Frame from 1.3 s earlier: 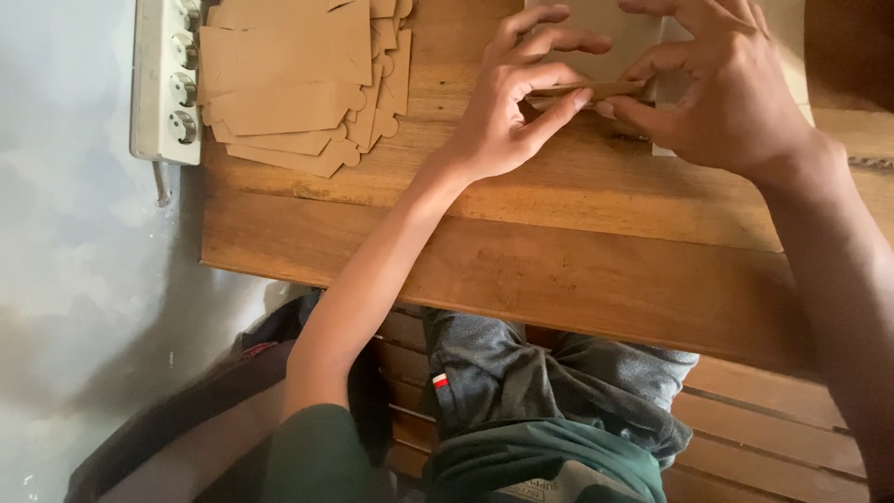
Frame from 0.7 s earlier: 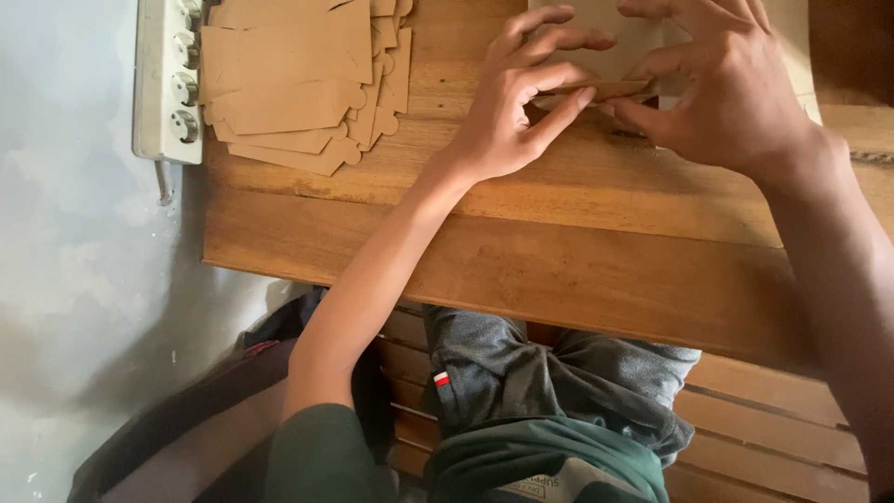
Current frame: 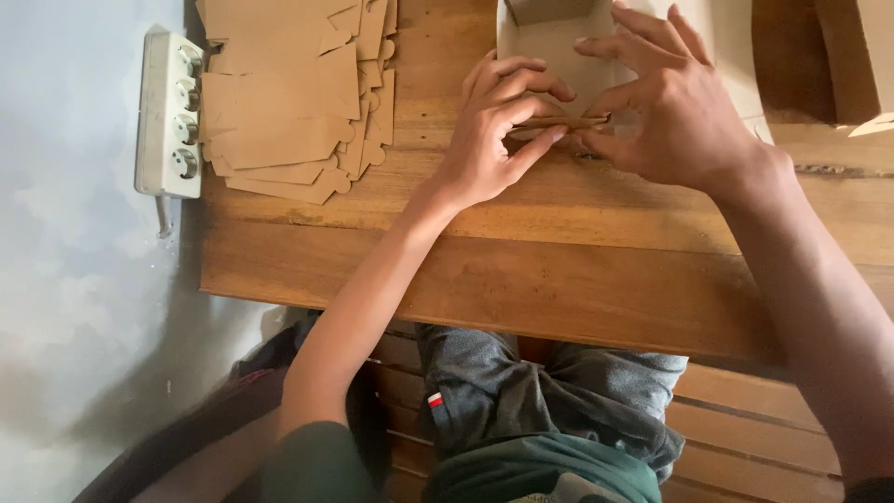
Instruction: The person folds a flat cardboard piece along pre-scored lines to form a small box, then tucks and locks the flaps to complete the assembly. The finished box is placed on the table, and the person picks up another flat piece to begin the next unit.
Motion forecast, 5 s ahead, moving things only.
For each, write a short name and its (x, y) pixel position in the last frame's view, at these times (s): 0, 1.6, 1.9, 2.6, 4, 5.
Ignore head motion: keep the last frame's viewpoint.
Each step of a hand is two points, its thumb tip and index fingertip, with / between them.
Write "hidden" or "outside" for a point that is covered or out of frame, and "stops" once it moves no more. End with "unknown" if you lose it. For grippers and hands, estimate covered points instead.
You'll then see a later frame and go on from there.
folded brown cardboard box: (580, 59) (575, 67) (557, 74) (548, 80) (570, 75) (536, 37)
left hand: (570, 129)/(564, 122) (561, 19)/(557, 5) unknown
right hand: (582, 134)/(587, 125) (591, 147)/(577, 145) (574, 142)/(577, 151) (564, 153)/(566, 146) outside (637, 49)/outside

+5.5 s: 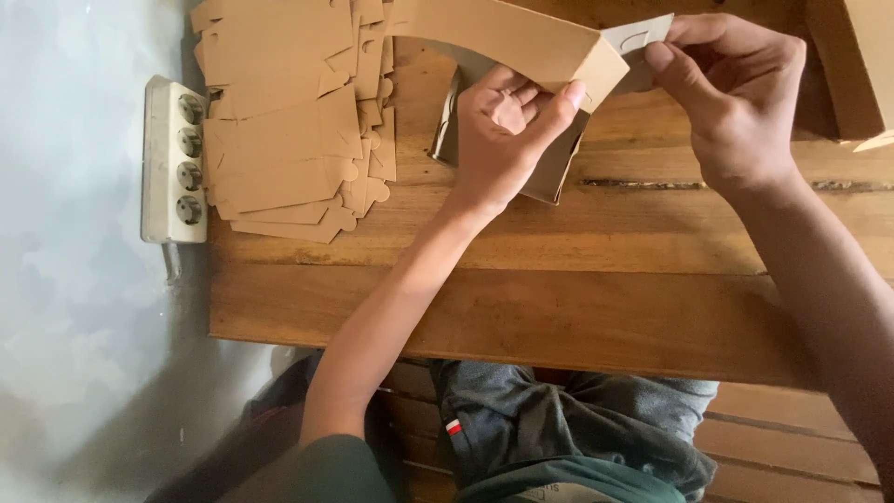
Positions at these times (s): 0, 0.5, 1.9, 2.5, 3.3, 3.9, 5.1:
folded brown cardboard box: (531, 77) (534, 67) (530, 63) (525, 66) (514, 73) (521, 76) (582, 64)
left hand: (574, 100)/(568, 69) (588, 93)/(585, 76) (596, 103)/(599, 89) (593, 103)/(597, 87) (596, 103)/(596, 85) (611, 120)/(603, 93) (524, 54)/(500, 32)
right hand: (647, 49)/(648, 39) (643, 64)/(658, 55) (624, 70)/(639, 57) (623, 69)/(639, 54) (614, 80)/(631, 70) (599, 102)/(639, 75) (643, 69)/(684, 17)

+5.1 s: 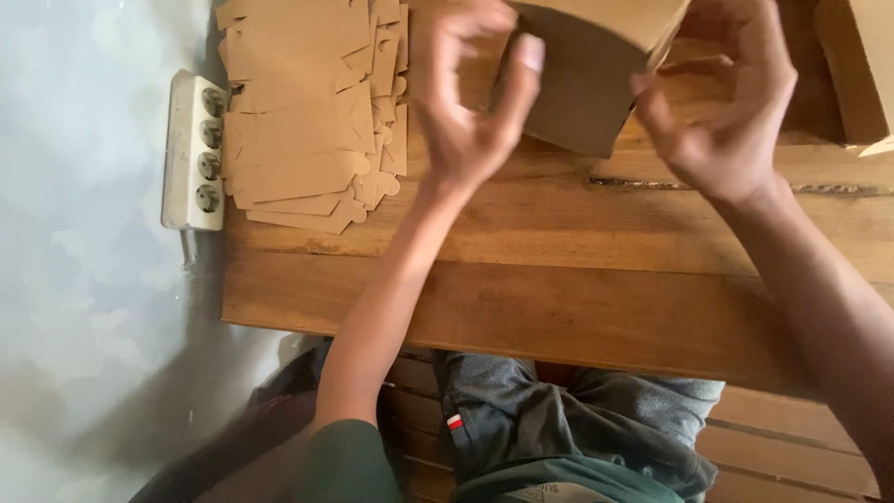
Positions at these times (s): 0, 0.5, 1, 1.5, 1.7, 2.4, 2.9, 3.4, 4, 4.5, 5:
folded brown cardboard box: (587, 63) (622, 56) (635, 60) (650, 63) (658, 63) (655, 65) (656, 62) (637, 48) (567, 81) (548, 92) (591, 73)
left hand: (529, 51)/(506, 29) (503, 35)/(481, 11) (531, 59)/(527, 47) (567, 83)/(561, 69) (576, 94)/(571, 76) (594, 97)/(594, 87) (598, 98)/(591, 90) (545, 57)/(534, 43) (472, 28)/(474, 17) (476, 31)/(466, 15) (543, 50)/outside
right hand: (645, 69)/(685, 19) (732, 34)/(737, 32) (665, 69)/(658, 53) (622, 79)/(670, 48) (647, 58)/(719, 27) (623, 80)/(703, 29) (617, 83)/(697, 31) (671, 75)/(655, 50) (657, 100)/(683, 11) (584, 131)/(609, 75) (633, 63)/(673, 13)

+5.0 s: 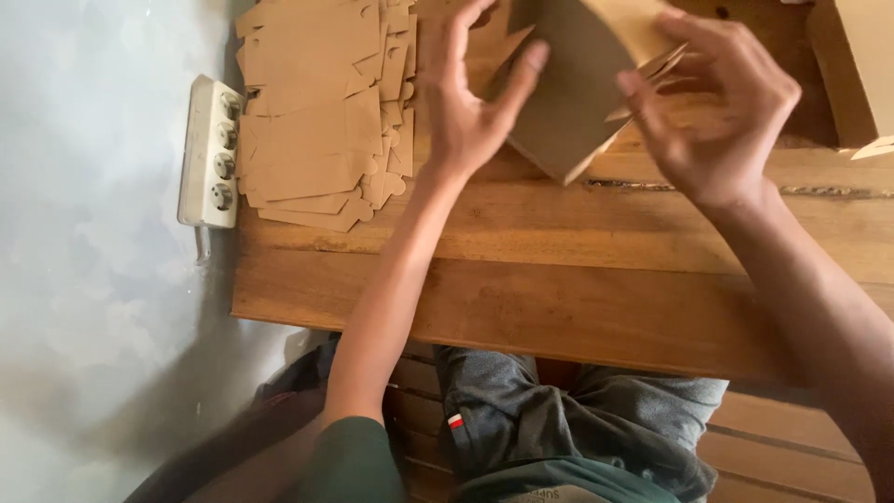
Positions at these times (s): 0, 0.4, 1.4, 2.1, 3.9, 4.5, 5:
folded brown cardboard box: (587, 77) (620, 48) (603, 61) (608, 39) hidden hidden hidden
left hand: (542, 56)/outside (605, 156)/(519, 14) (588, 148)/(536, 47) (603, 174)/(573, 48) (555, 116)/(530, 26) (541, 86)/(512, 17) (393, 92)/(338, 67)
right hand: (626, 67)/(663, 20) (693, 13)/outside (602, 129)/(606, 124) (596, 108)/(648, 74) unknown

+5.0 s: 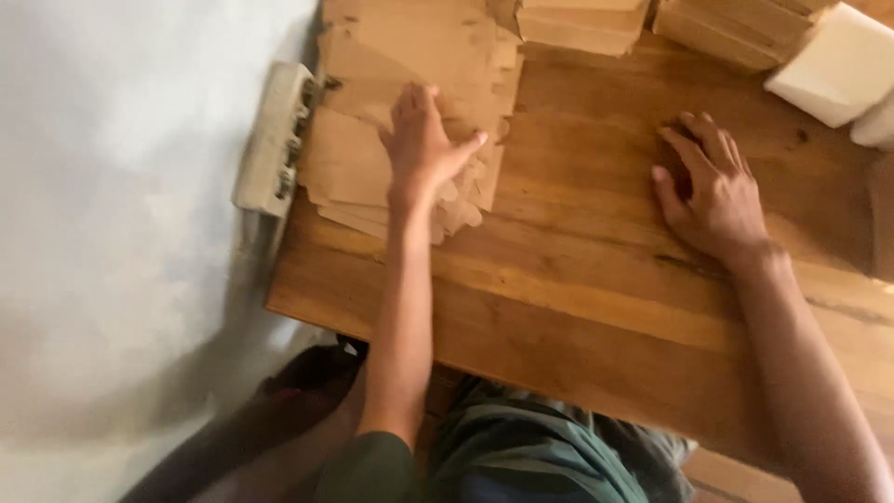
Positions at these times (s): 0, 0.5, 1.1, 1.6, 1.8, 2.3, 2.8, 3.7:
flat die-cut cardboard box blank: (391, 112) (392, 108) (404, 133) (608, 171) (610, 173) (608, 183) (618, 185) (607, 191)
left hand: (489, 130)/(439, 92) (424, 102)/(425, 120) (315, 118)/(328, 135) (492, 124)/(500, 98) (516, 124)/(522, 102) (562, 110)/(565, 79) (668, 254)/(683, 157) (681, 255)/(696, 156)
right hand: (668, 165)/(670, 128) (664, 166)/(664, 132) (657, 187)/(668, 134) (690, 222)/(656, 239) (726, 218)/(703, 190) (731, 238)/(746, 254) (773, 183)/(746, 182) (758, 179)/(725, 176)

